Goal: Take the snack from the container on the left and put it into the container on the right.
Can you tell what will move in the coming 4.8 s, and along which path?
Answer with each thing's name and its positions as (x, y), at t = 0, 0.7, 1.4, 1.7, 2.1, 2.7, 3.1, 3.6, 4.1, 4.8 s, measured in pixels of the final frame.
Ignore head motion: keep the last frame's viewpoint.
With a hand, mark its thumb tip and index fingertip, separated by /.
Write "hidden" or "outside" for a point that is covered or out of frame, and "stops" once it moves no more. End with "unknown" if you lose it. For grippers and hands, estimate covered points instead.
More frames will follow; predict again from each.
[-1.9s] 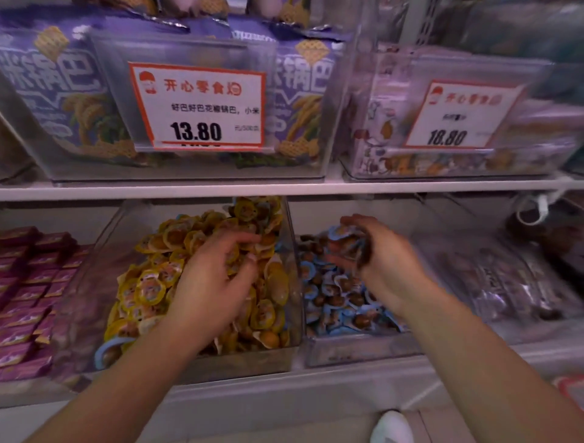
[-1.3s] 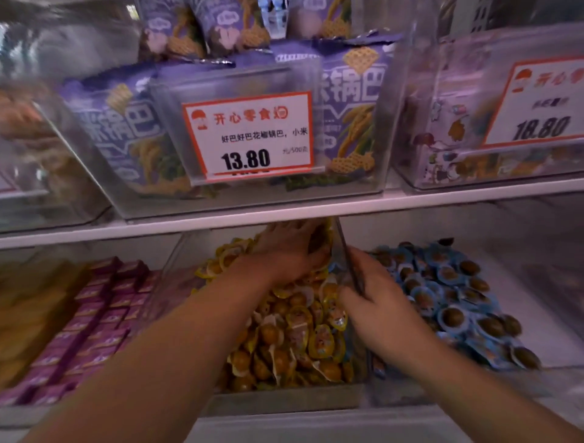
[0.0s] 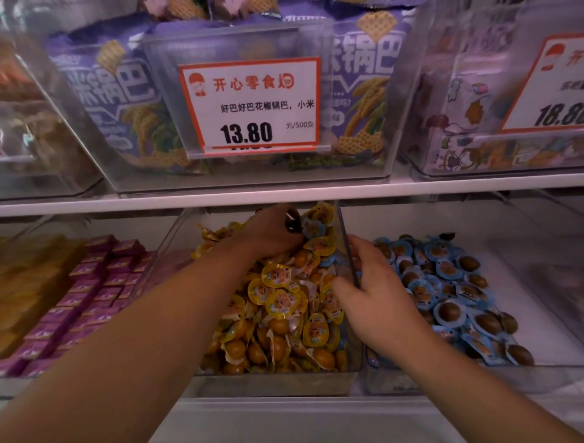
handful of blue-wrapped egg snacks: (301, 226) (306, 216) (297, 257) (418, 306) (441, 248) hidden hidden hidden hidden hidden
handful of blue-wrapped egg snacks: hidden hidden hidden hidden hidden hidden hidden hidden (323, 247) (323, 228)
left hand: (309, 236)/(299, 221) (312, 216)/(309, 222) (311, 250)/(304, 237) (419, 308)/(382, 218) (316, 247)/(315, 229) (266, 305)/(272, 304) (327, 296)/(325, 269) (325, 234)/(320, 232) (334, 266)/(327, 245) (322, 231)/(317, 229)
right hand: (333, 273)/(335, 231) (330, 273)/(331, 235) (353, 248)/(350, 214) (365, 256)/(355, 238) (410, 239)/(410, 234) (341, 256)/(337, 238) (344, 256)/(332, 241) (343, 256)/(339, 236) stops

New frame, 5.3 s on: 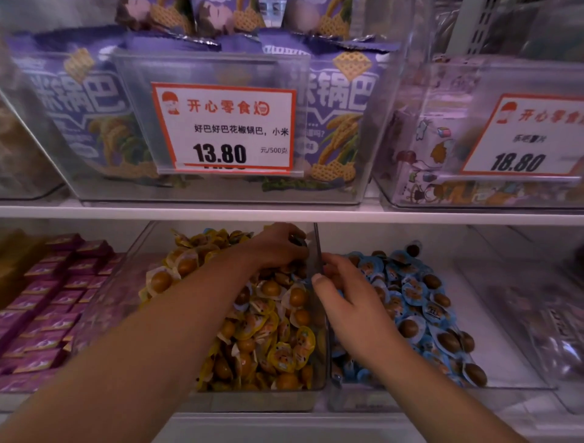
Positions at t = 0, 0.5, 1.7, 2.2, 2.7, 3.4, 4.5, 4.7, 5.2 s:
handful of blue-wrapped egg snacks: (297, 242) (216, 267) (273, 292) hidden hidden hidden hidden hidden hidden
blue-wrapped egg snack: hidden hidden hidden hidden hidden (152, 373) (24, 322) (25, 324) (22, 311)
left hand: (308, 251)/(306, 239) (215, 255)/(230, 255) (284, 325)/(277, 249) (274, 321)/(287, 307) (80, 317)/(107, 288) (89, 323)/(108, 295) (39, 306)/(53, 305) (35, 307)/(58, 303) (41, 295)/(52, 295)
right hand: (315, 272)/(312, 255) (317, 265)/(318, 240) (248, 269)/(237, 267) (438, 279)/(431, 286) (149, 356)/(150, 306) (232, 290)/(231, 260) (139, 307)/(141, 286) (167, 327)/(178, 275) (150, 324)/(162, 297)

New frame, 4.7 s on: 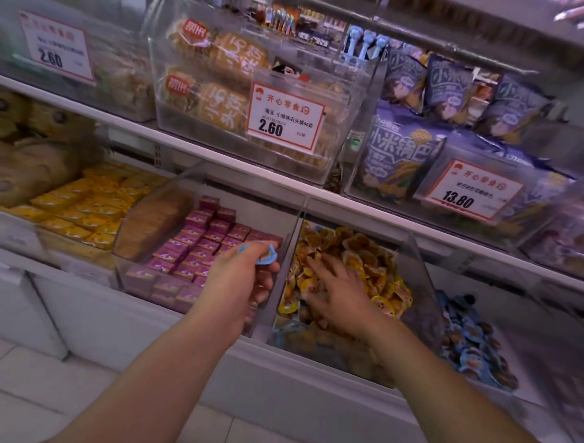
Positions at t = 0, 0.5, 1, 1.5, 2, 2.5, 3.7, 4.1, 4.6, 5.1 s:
blue-wrapped egg snack: (265, 256) (268, 247) (261, 252) (266, 251) (272, 255) (334, 278) hidden hidden hidden hidden
small bunch of blue-wrapped egg snacks: hidden hidden (310, 301) (310, 311) (319, 302) (361, 290) hidden hidden hidden hidden
left hand: (266, 247)/(277, 249) (271, 241)/(284, 243) (266, 246)/(276, 248) (270, 245)/(281, 246) (276, 249)/(288, 248) (340, 271)/(351, 264) (401, 298)/(403, 286) (306, 260)/(305, 240) (294, 285)/(296, 245) (294, 282)/(301, 247)
right hand: (302, 291)/(309, 256) (313, 284)/(309, 268) (300, 312)/(300, 296) (305, 297)/(303, 292) (303, 312)/(308, 309) (359, 267)/(354, 267) (468, 265)/(447, 272) (423, 262)/(409, 254) (292, 307)/(292, 266) (349, 286)/(340, 260)

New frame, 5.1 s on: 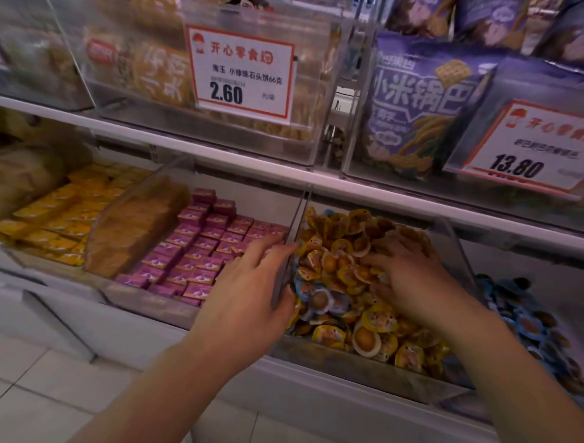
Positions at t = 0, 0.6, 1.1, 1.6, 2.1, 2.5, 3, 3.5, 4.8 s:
handful of blue-wrapped egg snacks: (319, 300) (304, 300) (334, 286) (371, 270) (407, 273) (398, 282) (410, 297) (449, 295) hidden
left hand: (291, 289)/(299, 244) (294, 282)/(308, 256) (295, 280)/(310, 258) (318, 268)/(333, 252) (370, 277)/(377, 257) (384, 278)/(388, 247) (398, 329)/(403, 262) (410, 278)/(424, 256) (289, 268)/(297, 247)
right hand: (366, 282)/(354, 250) (287, 324)/(292, 270) (296, 329)/(279, 304) (346, 278)/(349, 262) (388, 245)/(369, 248) (386, 256)/(363, 259) (384, 260)/(379, 257) (419, 255)/(399, 270) (297, 302)/(294, 271)

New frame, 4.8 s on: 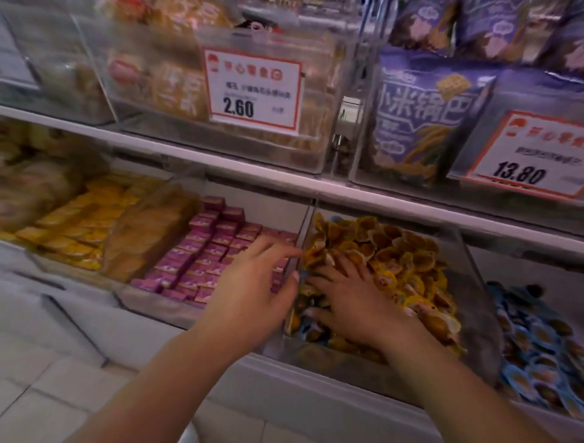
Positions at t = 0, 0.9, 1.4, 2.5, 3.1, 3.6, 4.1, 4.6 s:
handful of blue-wrapped egg snacks: (312, 327) (313, 312) (313, 304) (314, 308) (384, 278) (415, 278) (432, 273) (386, 319)
left hand: (297, 274)/(305, 254) (297, 275)/(303, 255) (297, 275)/(305, 256) (298, 277)/(307, 260) (358, 282)/(364, 258) (372, 269)/(368, 259) (357, 260)/(361, 260) (334, 313)/(333, 296)
right hand: (305, 308)/(302, 277) (296, 322)/(301, 273) (300, 333)/(295, 288) (305, 337)/(299, 320) (371, 267)/(372, 266) (413, 257)/(399, 256) (418, 281)/(410, 267) (379, 324)/(381, 312)

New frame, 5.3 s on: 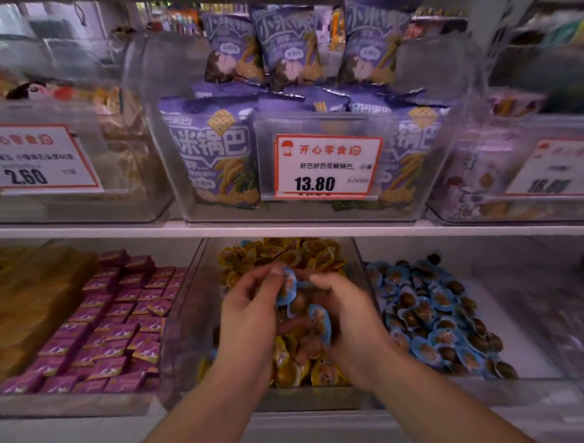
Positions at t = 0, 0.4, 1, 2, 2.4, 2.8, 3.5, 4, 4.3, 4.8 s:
handful of blue and yellow egg snacks: hidden hidden hidden hidden hidden hidden (235, 280) (289, 284) (288, 293) (318, 277)
left hand: (280, 268)/(287, 266) (322, 279)/(326, 257) (313, 289)/(315, 285) (189, 305)/(181, 271) (187, 304)/(185, 267) (194, 302)/(187, 268) (190, 303)/(187, 267) (255, 280)/(255, 272) (271, 288)/(276, 279) (280, 304)/(290, 293)
right hand: (304, 275)/(279, 279) (309, 275)/(293, 272) (439, 237)/(415, 250) (230, 292)/(227, 265) (269, 298)/(282, 291) (227, 298)/(228, 253) (229, 300)/(221, 275) (266, 281)/(269, 279) (276, 293)/(276, 278) (293, 288)/(292, 270)

